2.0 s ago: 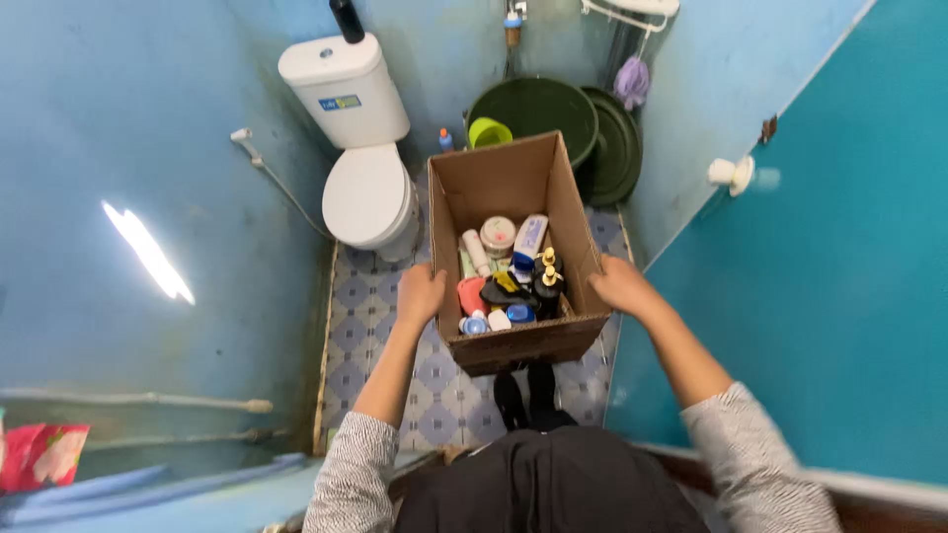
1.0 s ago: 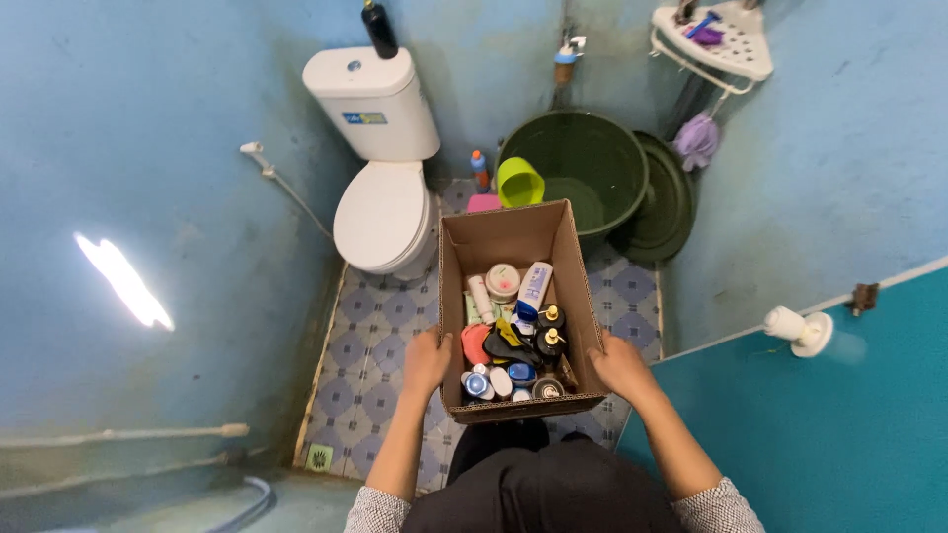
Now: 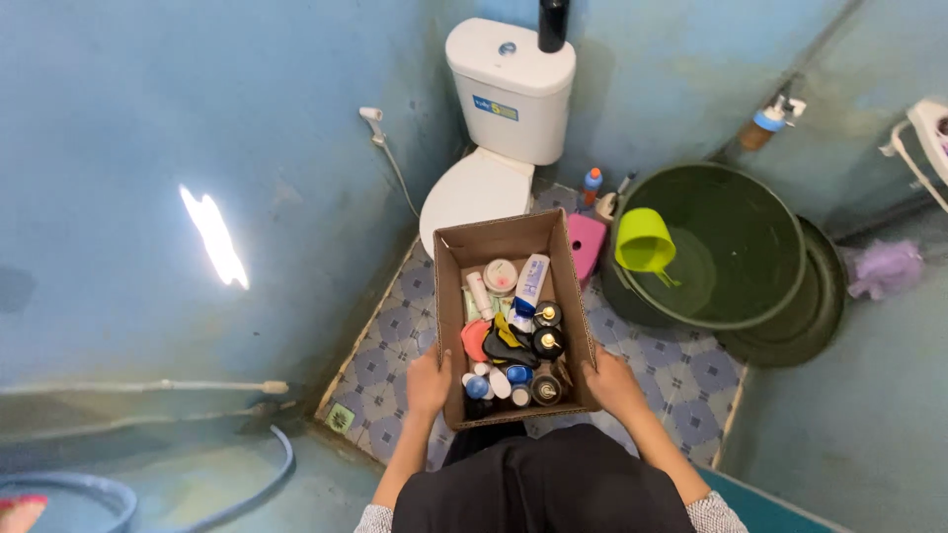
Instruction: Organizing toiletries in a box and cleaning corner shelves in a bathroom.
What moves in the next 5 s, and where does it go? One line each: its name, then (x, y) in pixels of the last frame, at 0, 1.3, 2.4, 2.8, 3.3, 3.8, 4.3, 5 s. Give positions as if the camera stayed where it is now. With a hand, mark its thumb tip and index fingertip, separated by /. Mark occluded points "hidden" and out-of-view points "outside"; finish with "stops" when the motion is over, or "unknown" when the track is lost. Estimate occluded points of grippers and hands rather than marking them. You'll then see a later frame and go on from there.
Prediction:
cardboard box of toiletries: (512, 321) (441, 186) (443, 175) stops
gray and yellow cleaning cloth: (507, 342) (507, 342) (507, 342) (457, 175) (447, 165) (470, 95) (563, 173) (691, 258)
left hand: (448, 352)/(443, 351) (403, 212)/(396, 204) (414, 188)/(407, 167) (417, 173)/(407, 169) (417, 170)/(407, 168) (430, 119)/(437, 120) (544, 154)/(553, 166) (725, 217)/(724, 204)
right hand: (584, 361)/(583, 337) (490, 145)/(493, 141) (482, 112)/(473, 93) (463, 189)/(463, 185) (455, 167)/(455, 170) (487, 87)/(494, 68) (616, 117)/(632, 115) (700, 264)/(714, 257)

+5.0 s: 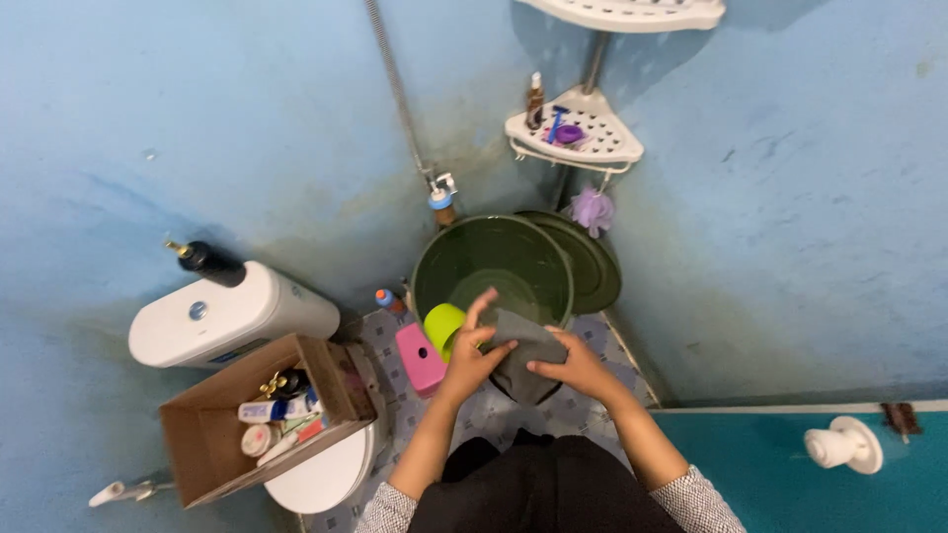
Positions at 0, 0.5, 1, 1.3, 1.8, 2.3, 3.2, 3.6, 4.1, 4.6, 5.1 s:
gray and yellow cleaning cloth: (523, 355) (564, 332) (590, 266) (573, 250) (629, 213) (692, 200) (678, 209) (682, 210) (700, 224) (710, 251) (654, 235)
brown spray bottle with white cap: (535, 102) (535, 102) (535, 102) (535, 102) (535, 102) (547, 95) outside outside outside stops
left hand: (513, 340)/(503, 334) (565, 312)/(558, 290) (524, 256)/(527, 240) (504, 236)/(507, 221) (508, 189)/(509, 176) (549, 106)/(543, 94) outside outside outside (575, 130)/(560, 120) (582, 129)/(554, 126)
right hand: (532, 366)/(536, 339) (584, 337)/(587, 304) (615, 251)/(613, 242) (607, 214)/(596, 226) (667, 169)/(651, 172) (737, 154)/(719, 155) (724, 160)/(713, 162) (729, 165)/(716, 164) (746, 179)/(734, 179) (756, 202)/(745, 205) (674, 177)/(681, 178)

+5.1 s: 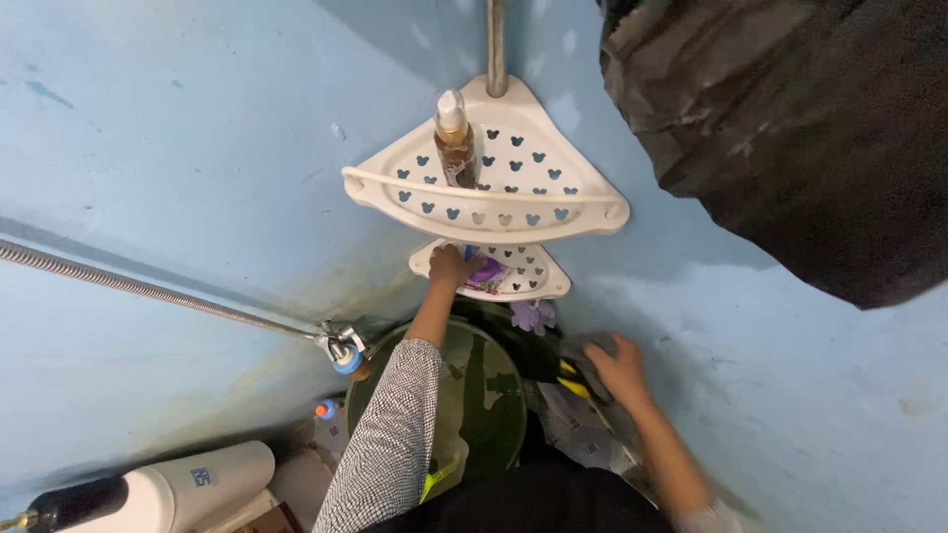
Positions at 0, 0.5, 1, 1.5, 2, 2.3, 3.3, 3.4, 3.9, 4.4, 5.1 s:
gray and yellow cleaning cloth: (587, 367) (504, 315) (494, 303) (495, 298) (495, 302) (494, 302) (524, 298) (520, 296) (516, 254) (477, 275) (447, 264)
blue razor with purple soap and sachet: (483, 271) (481, 278) (483, 269) (476, 265) (484, 274) (484, 279) (391, 358) (385, 368) (345, 418) (335, 443) (341, 439)
left hand: (485, 261)/(454, 253) (482, 279)/(465, 255) (484, 274)/(473, 261) (479, 265)/(474, 250) (487, 264)/(481, 258) (487, 261)/(484, 258) (376, 357)/(381, 347) (368, 368)/(372, 358) (328, 423)/(331, 411) (315, 448)/(320, 435) (319, 446)/(324, 432)
right hand: (588, 346)/(599, 333) (501, 296)/(498, 293) (493, 288)/(494, 280) (494, 280)/(497, 262) (494, 288)/(496, 269) (493, 289)/(497, 273) (529, 308)/(540, 287) (521, 304)/(525, 272) (529, 269)/(518, 240) (492, 292)/(472, 284) (448, 280)/(437, 263)

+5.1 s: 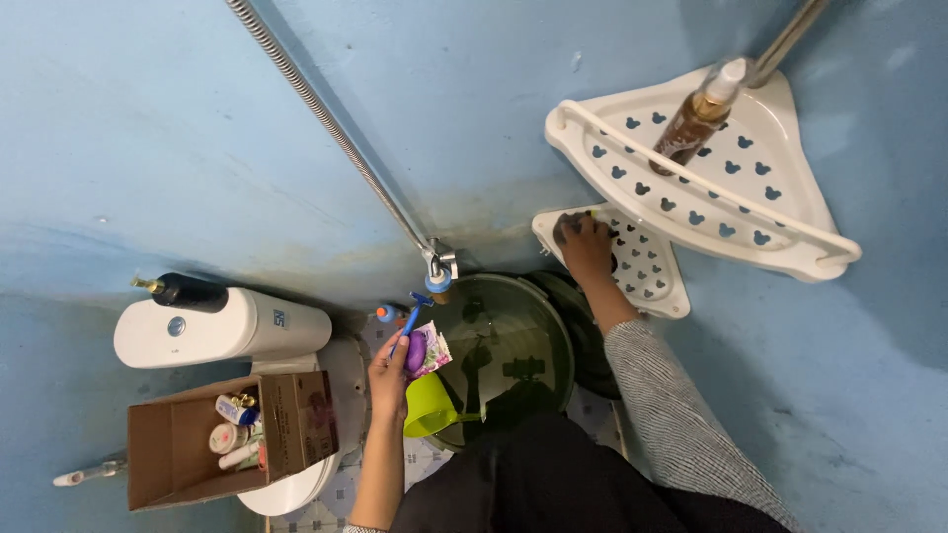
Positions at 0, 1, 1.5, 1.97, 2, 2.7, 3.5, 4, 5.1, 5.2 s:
gray and yellow cleaning cloth: (575, 230) (569, 220) (617, 224) (615, 262) (619, 265) (608, 249) (623, 232) (627, 287) (669, 302) (662, 267)
blue razor with purple soap and sachet: (421, 343) (406, 359) (403, 363) (403, 362) (404, 362) (404, 366) (395, 369) (403, 373) (413, 371) (418, 372)
left hand: (402, 340)/(407, 330) (390, 357)/(395, 346) (385, 360)/(389, 349) (386, 359)/(391, 349) (386, 359)/(391, 349) (387, 364)/(393, 353) (379, 368)/(384, 357) (386, 369)/(391, 359) (399, 366)/(404, 356) (401, 367)/(407, 357)
right hand: (568, 245)/(565, 225) (572, 233)/(554, 220) (598, 236)/(600, 213) (621, 285)/(603, 270) (628, 290)/(611, 274) (612, 266)/(601, 251) (623, 244)/(606, 231) (614, 298)/(617, 298) (649, 314)/(656, 299) (649, 281)/(651, 261)

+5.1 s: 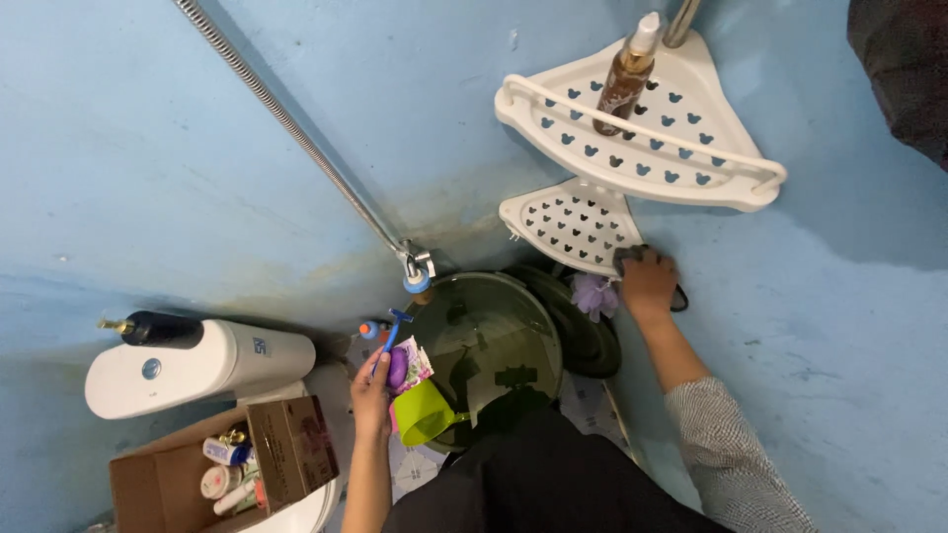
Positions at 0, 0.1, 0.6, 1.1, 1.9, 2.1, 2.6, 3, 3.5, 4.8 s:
gray and yellow cleaning cloth: (640, 264) (629, 230) (619, 215) (637, 253) (635, 267) (594, 271) (572, 249) (603, 261) (536, 199) (677, 360)
blue razor with purple soap and sachet: (400, 360) (405, 361) (401, 364) (403, 365) (421, 355) (425, 356) (410, 370) (406, 370) (394, 384) (547, 227)
left hand: (385, 356)/(390, 346) (388, 357)/(393, 348) (385, 360)/(390, 351) (385, 362)/(391, 353) (407, 350)/(410, 341) (408, 351)/(412, 341) (394, 366)/(399, 356) (389, 366)/(393, 357) (375, 383)/(378, 372) (541, 214)/(543, 212)
right hand: (623, 277)/(628, 262) (618, 244)/(618, 226) (599, 248)/(614, 216) (617, 276)/(632, 249) (628, 297)/(635, 268) (591, 305)/(596, 275) (573, 273)/(569, 246) (608, 287)/(602, 259) (525, 216)/(527, 192) (671, 351)/(678, 326)

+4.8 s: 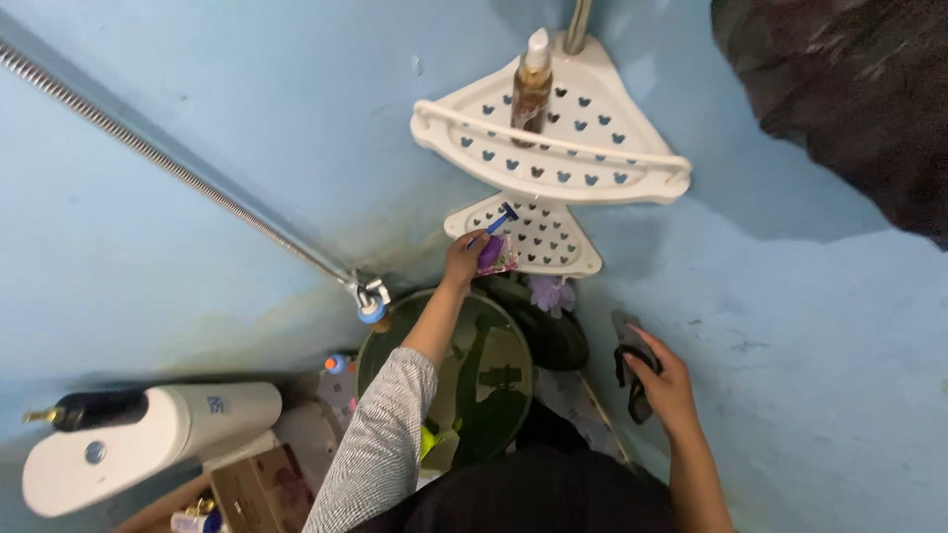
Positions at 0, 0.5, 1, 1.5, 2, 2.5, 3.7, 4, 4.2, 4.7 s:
gray and yellow cleaning cloth: (634, 363) (650, 388) (643, 387) (644, 394) (639, 384) (640, 401) (543, 336) (532, 347) (551, 346) (558, 346)
brown spray bottle with white cap: (530, 90) (530, 90) (530, 90) (530, 90) (530, 90) (527, 63) (467, 385) (485, 382) (484, 395) (492, 378)
blue razor with purple soap and sachet: (495, 246) (532, 236) (509, 226) (506, 228) (497, 224) stops
left hand: (486, 235)/(488, 231) (535, 227)/(532, 220) (501, 209)/(494, 200) (483, 232)/(477, 214) (446, 214)/(427, 195) (561, 94)/(525, 72) (438, 356)/(483, 375) (464, 354)/(498, 369) (465, 370)/(504, 390) (478, 348)/(507, 372)
right hand: (627, 355)/(630, 328) (644, 385)/(648, 358) (635, 386)/(638, 358) (633, 392)/(636, 361) (634, 385)/(637, 354) (631, 399)/(634, 365) (558, 340)/(552, 308) (530, 342)/(525, 319) (574, 319)/(559, 310) (576, 319)/(556, 314)

